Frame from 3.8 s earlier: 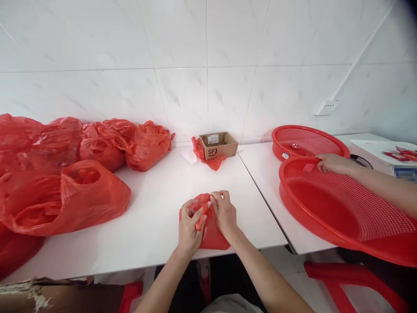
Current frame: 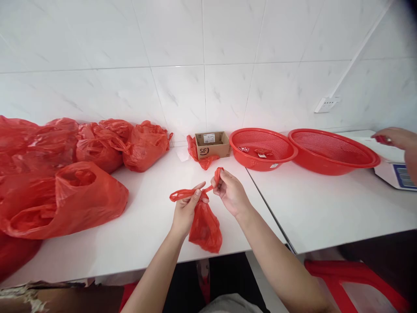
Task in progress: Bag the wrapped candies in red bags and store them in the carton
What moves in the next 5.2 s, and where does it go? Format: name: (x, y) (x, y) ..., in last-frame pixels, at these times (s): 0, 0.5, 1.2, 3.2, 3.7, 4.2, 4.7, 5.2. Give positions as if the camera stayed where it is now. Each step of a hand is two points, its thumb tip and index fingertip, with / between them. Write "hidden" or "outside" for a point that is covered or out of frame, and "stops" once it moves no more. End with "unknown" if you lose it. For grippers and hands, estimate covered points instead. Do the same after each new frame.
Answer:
red plastic bag: (205, 224) (211, 213) (211, 223) hidden outside hidden hidden hidden
red plastic bag: hidden hidden hidden hidden hidden hidden outside (185, 212)
left hand: (200, 190)/(205, 187) (208, 204)/(208, 205) (202, 197)/(196, 200) unknown
right hand: (219, 168)/(218, 179) (233, 190)/(224, 185) (208, 203)/(210, 199) (189, 240)/(191, 243) (190, 239)/(188, 235) (192, 238)/(188, 237) (190, 232)/(187, 229) (205, 207)/(204, 207)

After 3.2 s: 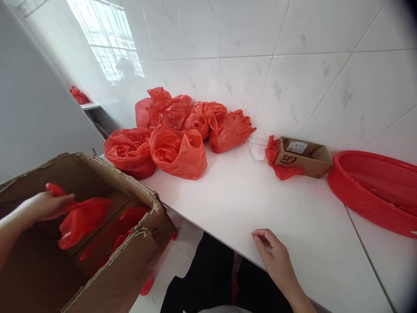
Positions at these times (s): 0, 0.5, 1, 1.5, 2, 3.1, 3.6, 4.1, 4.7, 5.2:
red plastic bag: hidden hidden hidden (165, 98) (266, 209) (278, 204) (286, 212) (298, 226) (303, 243) (307, 265)
red plastic basket: (381, 191) (381, 191) (381, 191) (381, 191) (381, 191) (381, 191) (381, 191) (381, 191) outside (408, 220)
right hand: (255, 237)/(252, 239) (255, 236)/(250, 230) (259, 237)/(251, 231) (259, 230)/(253, 224) (290, 219)/(288, 218) (342, 226)/(336, 221) (303, 231)/(290, 217) (345, 263)/(313, 231) (387, 209)/(393, 196) (381, 213)/(376, 198)

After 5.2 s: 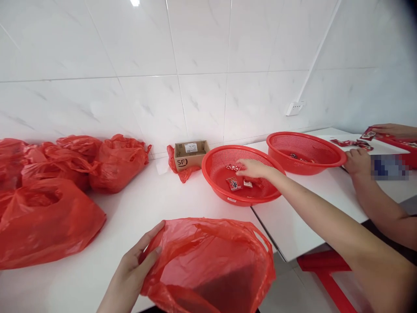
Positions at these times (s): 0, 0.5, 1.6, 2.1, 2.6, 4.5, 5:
red plastic bag: (208, 263) (208, 259) (203, 254) (201, 256) (199, 259) (192, 248) (189, 247)
red and gold wrapped candy: (248, 184) (249, 177) (204, 230) stops
red and white wrapped candy: (233, 183) (233, 183) (233, 183) (234, 170) hidden (182, 229) (182, 229)
red and orange wrapped candy: hidden (258, 189) (258, 189) (258, 189) (258, 189) (208, 203) (191, 234)
left hand: (165, 245)/(161, 224) (164, 239)/(161, 221) (162, 236)/(151, 215) unknown
right hand: (238, 176)/(234, 167) (254, 183)/(243, 174) (231, 186)/(222, 174) (236, 179)/(227, 173) unknown

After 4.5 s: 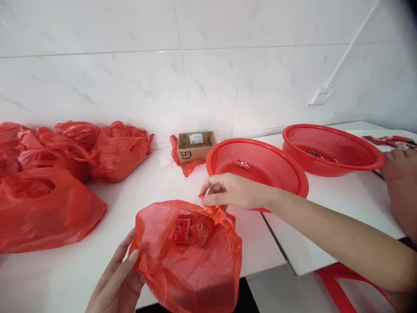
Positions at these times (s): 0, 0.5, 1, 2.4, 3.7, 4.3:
red plastic bag: (189, 255) (185, 256) (184, 253) (167, 240) (143, 267) (164, 251)
red and orange wrapped candy: (210, 206) (188, 240) (188, 240) hidden hidden hidden
left hand: (140, 245)/(136, 225) (138, 253)/(129, 225) (127, 260)/(120, 232) (65, 234)/(70, 227) (148, 236)/(155, 236) (138, 220)/(158, 202)
right hand: (202, 201)/(202, 199) (233, 168)/(229, 159) unknown

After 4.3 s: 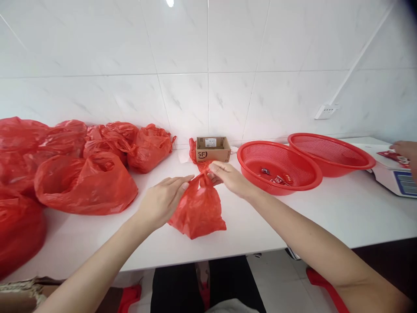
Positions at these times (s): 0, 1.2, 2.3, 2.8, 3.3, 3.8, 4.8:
red plastic bag: (198, 209) (210, 215) (203, 217) (203, 217) (211, 219) (210, 221) (211, 224)
left hand: (183, 185)/(192, 179) (197, 186)/(197, 193) (202, 203)/(195, 206) (203, 204)/(198, 205) (208, 208)/(210, 195) (193, 209)/(200, 201) (209, 189)/(210, 205)
right hand: (209, 164)/(211, 174) (197, 201)/(205, 191) (206, 190)/(207, 190) (205, 191)/(207, 192) (202, 206)/(209, 197) (218, 185)/(224, 194) (211, 172)/(213, 160)

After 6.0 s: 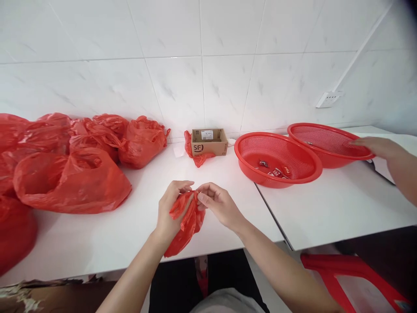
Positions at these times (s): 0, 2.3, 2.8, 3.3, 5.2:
red plastic bag: (184, 222) hidden hidden outside hidden
large open red bag of spare bags: (73, 181) (73, 181) (73, 181) (73, 181) (100, 196)
right hand: (198, 197)/(197, 195) (188, 239)/(193, 239) (188, 240)/(192, 239) (188, 238)/(190, 239) (98, 241)/(93, 211)

